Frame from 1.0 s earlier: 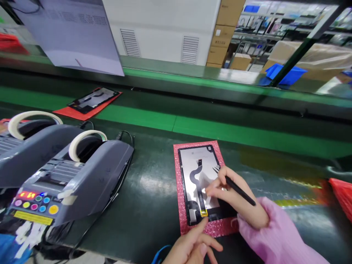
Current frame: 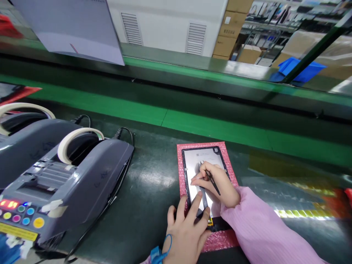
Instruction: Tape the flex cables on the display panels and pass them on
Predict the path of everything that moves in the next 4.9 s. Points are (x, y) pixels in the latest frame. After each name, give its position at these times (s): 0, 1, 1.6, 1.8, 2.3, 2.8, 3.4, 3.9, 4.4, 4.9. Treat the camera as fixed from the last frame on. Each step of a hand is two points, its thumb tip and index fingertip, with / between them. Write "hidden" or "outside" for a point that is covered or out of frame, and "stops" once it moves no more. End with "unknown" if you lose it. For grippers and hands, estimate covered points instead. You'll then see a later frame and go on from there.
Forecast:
black tweezers: (212, 181) (228, 160) (260, 133) (313, 209) outside outside (337, 259) (252, 214) (228, 214) (241, 223)
display panel on red bubble bag: (207, 187) (208, 186) (182, 110) stops
display panel on red bubble bag: hidden hidden outside outside outside outside (249, 208) (203, 194) (198, 203) (198, 203)
left hand: (211, 230)/(208, 211) (201, 224)/(208, 205) (192, 210)/(200, 195) unknown
right hand: (190, 179)/(203, 180) (216, 162)/(227, 161) (254, 127)/(261, 132) (296, 188)/(313, 198) outside outside (317, 245)/(315, 245) (233, 202)/(239, 207) (218, 208)/(225, 203) (232, 214)/(237, 213)

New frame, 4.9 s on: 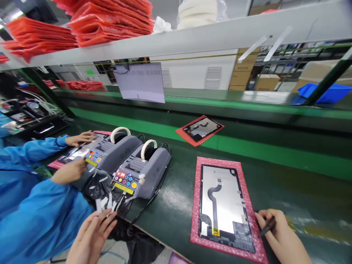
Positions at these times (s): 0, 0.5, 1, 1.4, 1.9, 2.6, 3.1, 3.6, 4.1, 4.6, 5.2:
black tweezers: (267, 227) (268, 231) (268, 230) (267, 232) (255, 222) (223, 181) (229, 176) hidden hidden outside (245, 164)
display panel on red bubble bag: outside outside outside outside outside outside outside outside hidden outside (224, 194)
white tape strip: (119, 202) (122, 202) (102, 199) (102, 191) (217, 210) (212, 197) (214, 193) (214, 193) (214, 193) (214, 193) hidden
white tape strip: hidden (102, 186) (66, 205) (65, 201) (200, 195) (205, 194) (211, 196) (299, 211) outside (337, 192) (176, 177)
left hand: (100, 215)/(102, 213) (115, 197)/(107, 189) (109, 210)/(78, 201) (120, 199)/(80, 195) (202, 233)/(196, 203) (198, 211)/(207, 193) (205, 210)/(210, 197) unknown
right hand: (257, 216)/(263, 220) (258, 220)/(264, 224) (258, 220)/(263, 222) (258, 220)/(262, 223) (231, 222)/(246, 216) (207, 185)/(219, 183) (218, 173)/(229, 174) unknown

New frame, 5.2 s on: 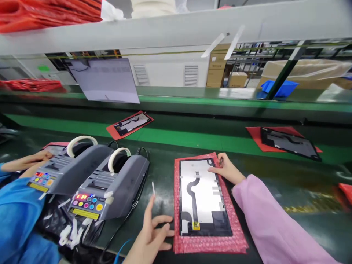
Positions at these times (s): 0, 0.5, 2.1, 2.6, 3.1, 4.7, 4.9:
black tweezers: (221, 162) (209, 186) (209, 144) (220, 145) (229, 146) (302, 208) (297, 210)
display panel on red bubble bag: (209, 213) (209, 213) (193, 170) (183, 124) stops
display panel on red bubble bag: (203, 197) (196, 191) (190, 162) (184, 121) stops
display panel on red bubble bag: (286, 142) (286, 142) (286, 142) (250, 138) (236, 137) (218, 196) (218, 196)
white tape strip: (153, 188) (189, 196) (185, 166) hidden hidden hidden hidden
left hand: (164, 219)/(151, 196) (181, 222)/(189, 211) (191, 220)/(190, 198) unknown
right hand: (208, 168)/(215, 157) (188, 188)/(205, 184) (197, 146)/(208, 144) (217, 133)/(220, 126) (233, 147)/(227, 139) (286, 193)/(271, 195) (277, 199)/(275, 203)

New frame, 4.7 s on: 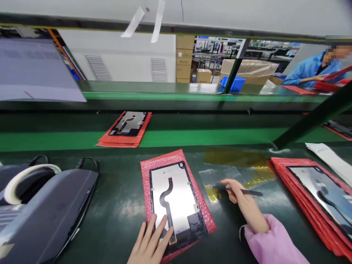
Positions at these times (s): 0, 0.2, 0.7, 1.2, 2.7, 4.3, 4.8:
black tweezers: (245, 191) (242, 194) (241, 197) (218, 228) (210, 239) hidden hidden
small yellow tape piece: (213, 192) (213, 192) (213, 192) (191, 233) (184, 242) stops
left hand: (164, 252)/(175, 230) (167, 245)/(177, 225) (175, 242)/(178, 222) (169, 257)/(179, 233) (173, 254)/(180, 232) outside outside
right hand: (233, 181)/(224, 185) (227, 188)/(228, 191) (226, 188)/(230, 197) (203, 222)/(209, 233) (191, 232)/(196, 246) unknown

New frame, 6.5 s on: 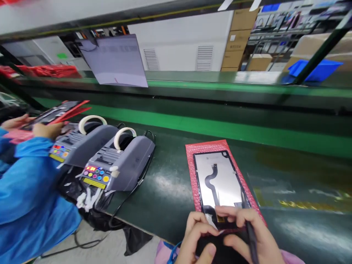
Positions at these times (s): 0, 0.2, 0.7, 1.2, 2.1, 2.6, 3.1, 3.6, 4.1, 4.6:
black tweezers: (248, 225) (250, 223) (221, 175) (219, 172) (263, 148) (287, 134) outside outside outside (251, 174)
display panel on red bubble bag: (221, 188) (221, 188) (221, 188) (221, 188) (208, 170) (208, 112) stops
display panel on red bubble bag: outside outside outside outside outside outside outside outside (288, 207) (215, 173)
small yellow tape piece: (223, 222) (223, 222) (223, 222) (223, 222) (221, 190) hidden hidden hidden hidden hidden
white tape strip: (216, 230) (216, 224) (208, 189) (206, 183) hidden hidden hidden hidden hidden hidden
left hand: (211, 250)/(218, 237) (209, 244)/(218, 231) (191, 203)/(200, 196) (202, 200)/(210, 190) (196, 200)/(204, 184) unknown

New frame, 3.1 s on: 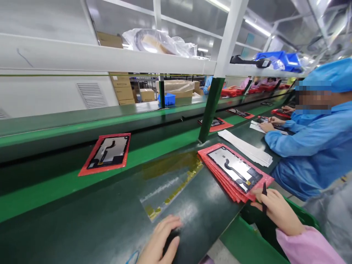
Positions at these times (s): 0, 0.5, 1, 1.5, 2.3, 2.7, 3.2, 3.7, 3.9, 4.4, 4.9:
black tweezers: (265, 199) (248, 205) (200, 204) (121, 223) outside outside outside outside outside outside outside
display panel on red bubble bag: (234, 169) (229, 177) (175, 212) (107, 243) outside stops
right hand: (252, 201)/(252, 203) (237, 207)/(237, 210) (186, 206)/(197, 203) (100, 230)/(119, 223) outside outside outside outside outside outside outside

